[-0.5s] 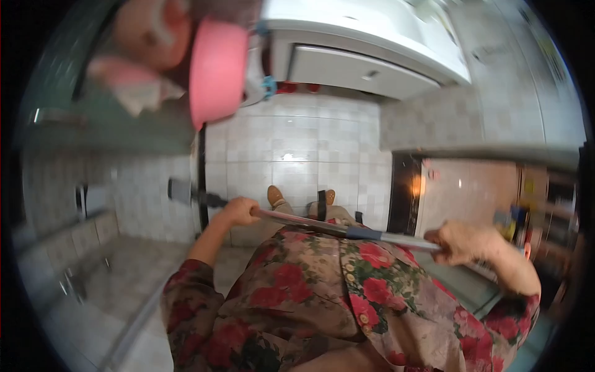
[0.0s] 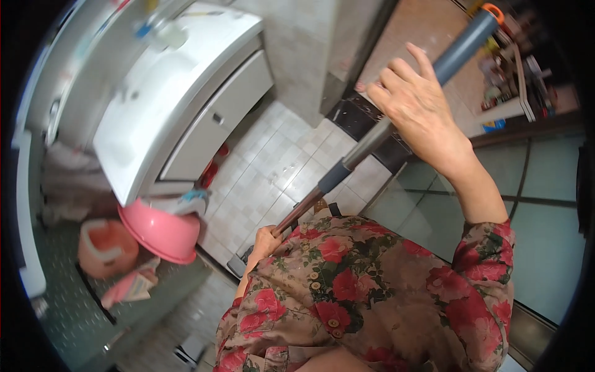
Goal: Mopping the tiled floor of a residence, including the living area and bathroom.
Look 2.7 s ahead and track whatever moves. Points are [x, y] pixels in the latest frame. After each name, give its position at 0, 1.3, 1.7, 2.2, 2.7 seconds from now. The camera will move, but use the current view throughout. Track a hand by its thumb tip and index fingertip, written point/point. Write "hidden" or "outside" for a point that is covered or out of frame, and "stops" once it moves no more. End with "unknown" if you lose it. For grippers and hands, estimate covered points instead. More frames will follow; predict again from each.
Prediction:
flat mop with metal pole and blue-grey grip: [314, 195] [403, 68] [407, 30] [438, 24] [465, 16]
left hand: [282, 230]/[280, 232] [338, 115]/[334, 114] [376, 82]/[371, 82] [406, 54]/[401, 55] [432, 29]/[428, 29]
right hand: [395, 97]/[392, 96] [457, 28]/[457, 29] outside [468, 2]/[468, 2] [490, 6]/[489, 6]

